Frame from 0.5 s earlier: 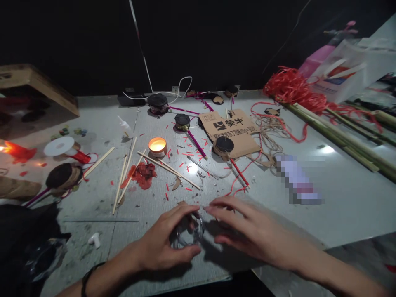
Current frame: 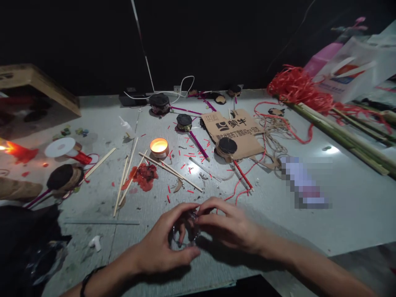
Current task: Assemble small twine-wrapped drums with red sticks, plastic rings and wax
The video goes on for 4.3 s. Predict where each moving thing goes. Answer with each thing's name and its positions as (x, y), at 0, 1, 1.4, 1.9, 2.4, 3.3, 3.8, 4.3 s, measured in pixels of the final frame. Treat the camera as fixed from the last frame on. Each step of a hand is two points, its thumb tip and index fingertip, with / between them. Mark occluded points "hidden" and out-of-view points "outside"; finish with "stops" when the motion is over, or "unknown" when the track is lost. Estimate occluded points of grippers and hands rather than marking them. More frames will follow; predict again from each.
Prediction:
clear plastic ring: (186, 229) (185, 234) (187, 241) (187, 238) (192, 229) (188, 224) (186, 218) (184, 222)
left hand: (196, 252)/(197, 207) (196, 255)/(201, 217) (199, 264)/(204, 217) (192, 247)/(202, 209) (197, 238)/(202, 208) (196, 237)/(193, 209) (196, 237)/(188, 201) (194, 235)/(192, 203)
right hand: (203, 231)/(195, 228) (207, 243)/(191, 245) (205, 246)/(192, 245) (199, 242)/(193, 241) (205, 223)/(193, 216) (201, 218)/(200, 213) (200, 215)/(199, 210) (203, 218)/(199, 218)

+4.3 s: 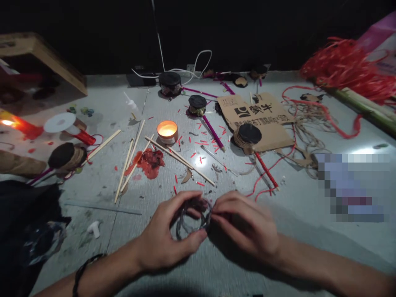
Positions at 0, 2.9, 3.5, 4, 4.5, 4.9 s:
clear plastic ring: (193, 219) (193, 236) (198, 220) (200, 221) (202, 223) (208, 226)
left hand: (204, 236)/(205, 198) (214, 261)/(190, 247) (212, 252)/(210, 233) (212, 254)/(217, 236) (201, 235)/(206, 227) (198, 224)/(206, 219)
right hand: (216, 218)/(213, 218) (228, 259)/(218, 239) (209, 236)/(208, 225) (214, 237)/(211, 227) (211, 238)/(209, 225) (211, 242)/(204, 226)

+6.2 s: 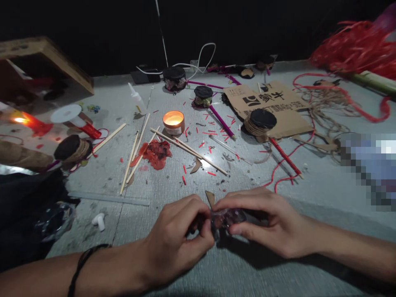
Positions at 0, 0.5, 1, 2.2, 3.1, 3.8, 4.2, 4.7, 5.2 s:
clear plastic ring: (228, 223) (231, 231) (247, 244) (213, 212) (218, 215) (215, 213) (217, 213) (218, 218) (219, 216)
left hand: (206, 220)/(212, 227) (208, 237)/(218, 246) (204, 237)/(211, 246) (221, 230)/(217, 229) (225, 240)/(225, 234) (218, 230)/(220, 240) (216, 229)/(217, 236) (212, 231)/(216, 242) (214, 233)/(221, 242)
right hand: (228, 232)/(213, 213) (232, 241)/(214, 226) (246, 251)/(230, 247) (244, 212)/(234, 213) (241, 230)/(229, 229) (247, 186)/(246, 191) (240, 214)/(231, 214) (238, 218)/(230, 219) (231, 231)/(225, 223)

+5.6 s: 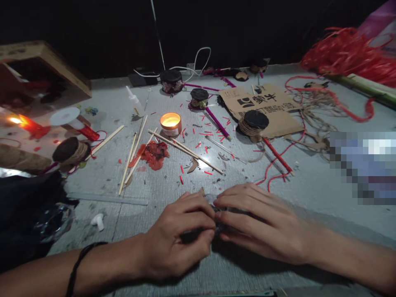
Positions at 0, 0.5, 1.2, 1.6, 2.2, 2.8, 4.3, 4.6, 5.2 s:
clear plastic ring: (215, 213) (214, 207) (213, 199) (212, 202) (209, 203) (210, 215) (229, 234) (227, 234) (220, 221)
left hand: (211, 231)/(219, 240) (211, 219)/(220, 220) (214, 226)/(224, 227) (212, 222)/(222, 223) (210, 225)/(219, 229) (213, 239)/(216, 239) (217, 239)/(222, 237) (212, 232)/(218, 233) (210, 222)/(211, 225)
right hand: (223, 230)/(219, 219) (230, 216)/(221, 213) (238, 224)/(220, 222) (232, 214)/(219, 217) (234, 217)/(215, 215) (228, 219)/(218, 202) (231, 242)/(224, 222) (229, 243)/(223, 222) (224, 237)/(220, 228)

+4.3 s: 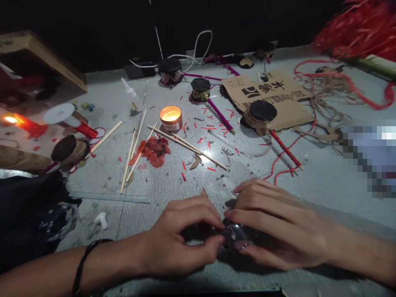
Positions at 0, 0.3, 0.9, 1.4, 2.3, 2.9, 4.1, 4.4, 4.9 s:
clear plastic ring: (235, 234) (233, 234) (226, 221) (225, 219) (226, 217) (227, 214) (223, 205) (221, 202) (220, 206)
left hand: (222, 240)/(228, 238) (217, 231)/(224, 233) (215, 221)/(216, 225) (208, 230)/(211, 231) (209, 226)/(215, 227) (211, 229)/(213, 227) (225, 233)/(217, 191) (215, 221)/(218, 190) (222, 226)/(221, 209)
right hand: (238, 243)/(230, 222) (236, 244)/(228, 222) (230, 237)/(226, 228) (236, 241)/(220, 238) (247, 241)/(224, 239) (231, 238)/(228, 228) (244, 228)/(228, 229) (242, 227)/(220, 222) (234, 214)/(229, 217)

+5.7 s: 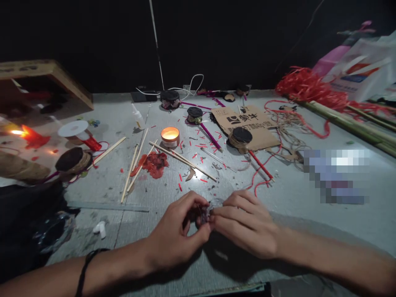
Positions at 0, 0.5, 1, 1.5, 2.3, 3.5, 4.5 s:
clear plastic ring: (211, 214) (212, 218) (210, 219) (196, 226) (206, 240) (202, 246) (202, 237)
left hand: (211, 227)/(210, 215) (217, 234)/(212, 219) (207, 231)/(209, 221) (204, 211)/(207, 206) (210, 219)/(216, 216) (205, 228)/(207, 241) (202, 220)/(207, 229)
right hand: (220, 220)/(212, 223) (217, 221)/(213, 225) (218, 226)/(213, 230) (228, 195)/(217, 192) (226, 227)/(207, 222) (221, 245)/(201, 232) (226, 253)/(202, 244)

